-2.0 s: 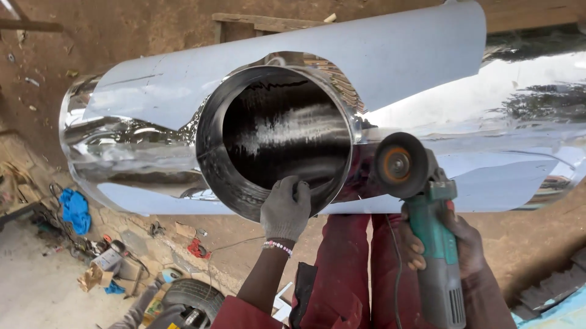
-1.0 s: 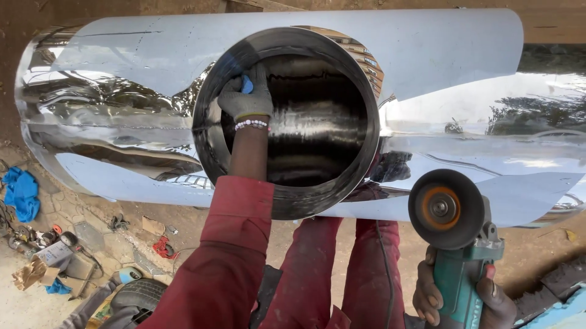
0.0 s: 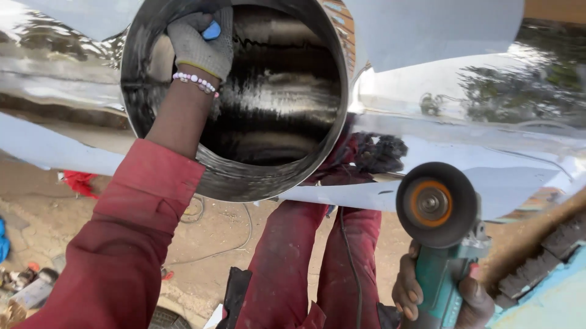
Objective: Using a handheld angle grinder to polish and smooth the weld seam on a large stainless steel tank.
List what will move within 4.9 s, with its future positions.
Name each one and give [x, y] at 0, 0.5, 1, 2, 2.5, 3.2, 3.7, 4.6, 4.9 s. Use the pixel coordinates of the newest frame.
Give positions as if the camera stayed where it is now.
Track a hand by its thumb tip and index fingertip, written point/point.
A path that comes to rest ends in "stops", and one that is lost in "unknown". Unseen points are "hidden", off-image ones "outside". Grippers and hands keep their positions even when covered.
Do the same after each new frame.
green angle grinder with orange disc: [444, 263] [485, 220] [426, 107] [409, 102] [402, 74] [384, 60] [385, 80] [400, 165] [384, 230]
small blue polishing compound piece: [211, 30] [262, 136] [267, 157] hidden hidden hidden hidden hidden hidden
left hand: [209, 25]/[197, 33] [265, 147]/[281, 120] [277, 142]/[271, 136] [276, 146]/[277, 147] [276, 144]/[273, 144] [271, 144]/[273, 145] stops
right hand: [469, 283]/[411, 252] [454, 219]/[465, 197] [403, 136]/[442, 102] [389, 129]/[424, 96] [390, 101]/[414, 69] [365, 90]/[399, 55] [361, 111]/[406, 72] [392, 189]/[412, 160] [374, 242]/[398, 214]

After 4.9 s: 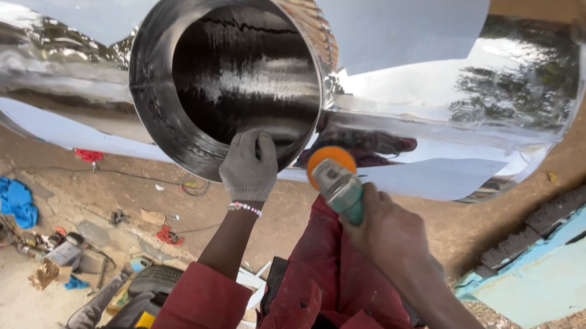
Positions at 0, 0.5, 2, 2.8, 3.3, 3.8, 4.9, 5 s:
green angle grinder with orange disc: [353, 207] [390, 163] [422, 165] [440, 169] [363, 164] [391, 161] [406, 169] [417, 177]
right hand: [344, 216]/[367, 193] [365, 173]/[406, 156] [387, 171]/[430, 161] [402, 171]/[444, 166] [331, 166]/[370, 157] [367, 166]/[410, 156] [374, 175]/[421, 164] [382, 177]/[429, 169]

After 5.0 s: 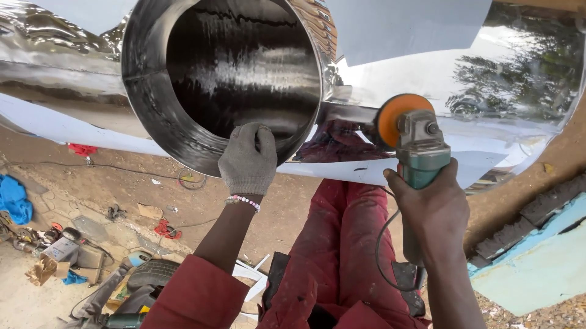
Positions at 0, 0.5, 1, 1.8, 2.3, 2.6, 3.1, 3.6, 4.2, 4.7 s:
green angle grinder with orange disc: [419, 174] [384, 149] [357, 73] [433, 200] [480, 215] [466, 216] [478, 218] [476, 220] [489, 223] [511, 224]
left hand: [262, 129]/[262, 133] [263, 128]/[263, 132] [259, 131]/[264, 135] [252, 131]/[243, 121] [353, 123]/[367, 110] [351, 100]/[368, 86] [382, 116]/[390, 109] [371, 111]/[389, 100] [351, 101]/[361, 101] [360, 105]/[369, 101]
right hand: [385, 174]/[431, 165] [360, 158]/[401, 143] [338, 89]/[376, 67] [401, 203]/[429, 195] [448, 212]/[472, 204] [434, 216]/[458, 205] [447, 213]/[470, 207] [445, 218]/[467, 211] [455, 215]/[476, 210] [480, 219]/[507, 218]

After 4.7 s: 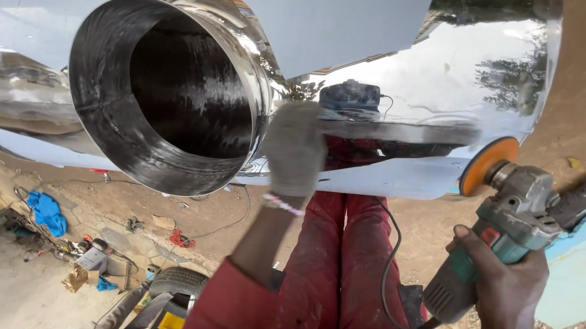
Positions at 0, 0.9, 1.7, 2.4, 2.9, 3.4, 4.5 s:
green angle grinder with orange disc: [494, 238] [477, 231] [477, 232] [480, 229] [470, 230] [484, 224] [322, 121]
small blue polishing compound piece: hidden hidden hidden [284, 83] [285, 78] [286, 73] [214, 154]
left hand: [319, 114]/[325, 110] [259, 92]/[278, 91] [262, 100]/[291, 107] [259, 74]/[269, 67] [266, 108]/[275, 107] [278, 66]/[280, 75] [216, 132]/[225, 148]
right hand: [459, 232]/[492, 230] [440, 219]/[470, 214] [446, 219]/[472, 219] [445, 213]/[459, 216] [436, 215]/[455, 213] [450, 212]/[470, 215] [309, 144]/[348, 119]

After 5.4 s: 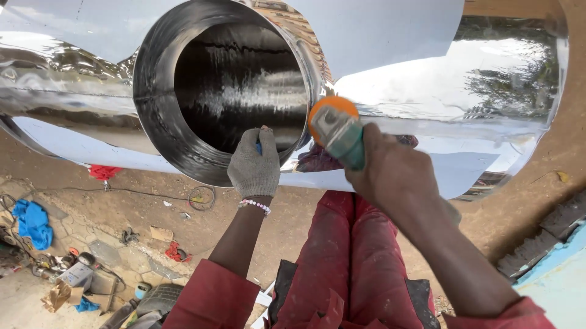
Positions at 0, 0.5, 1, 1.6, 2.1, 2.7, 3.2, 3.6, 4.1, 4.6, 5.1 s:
green angle grinder with orange disc: [350, 148] [366, 170] [351, 83] [345, 66] [351, 182] [345, 161] [386, 175] [358, 149] [395, 153] [374, 132] [358, 115]
right hand: [352, 171]/[370, 145] [348, 153]/[346, 156] [341, 56]/[329, 76] [331, 27]/[324, 62] [341, 153]/[332, 174] [338, 135]/[326, 152] [353, 179]/[381, 172] [335, 165]/[378, 146] [366, 168]/[413, 154] [356, 154]/[394, 136] [348, 141]/[380, 123]

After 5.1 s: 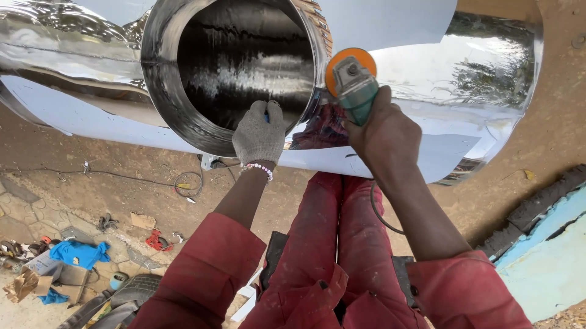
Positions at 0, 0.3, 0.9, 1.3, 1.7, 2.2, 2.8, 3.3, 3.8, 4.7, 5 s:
green angle grinder with orange disc: [359, 99] [373, 104] [411, 131] [389, 130] [391, 135] [509, 163] [489, 171] [428, 172] [478, 185] [468, 186] [487, 189]
small blue polishing compound piece: [267, 117] [267, 118] [262, 120] [261, 117] [259, 118] [258, 121] [257, 122] [254, 123] stops
left hand: [273, 104]/[274, 116] [273, 104]/[273, 116] [269, 103]/[269, 114] [269, 104]/[266, 112] [269, 105]/[265, 114] [267, 107]/[264, 116] [265, 108]/[264, 117] [263, 109]/[261, 119] stops
right hand: [347, 122]/[378, 107] [354, 125]/[387, 109] [380, 148]/[423, 138] [364, 141]/[405, 130] [366, 142]/[407, 132] [478, 143]/[509, 153] [458, 153]/[485, 163] [404, 155]/[430, 165] [463, 160]/[482, 176] [456, 164]/[472, 178] [470, 169]/[489, 183]

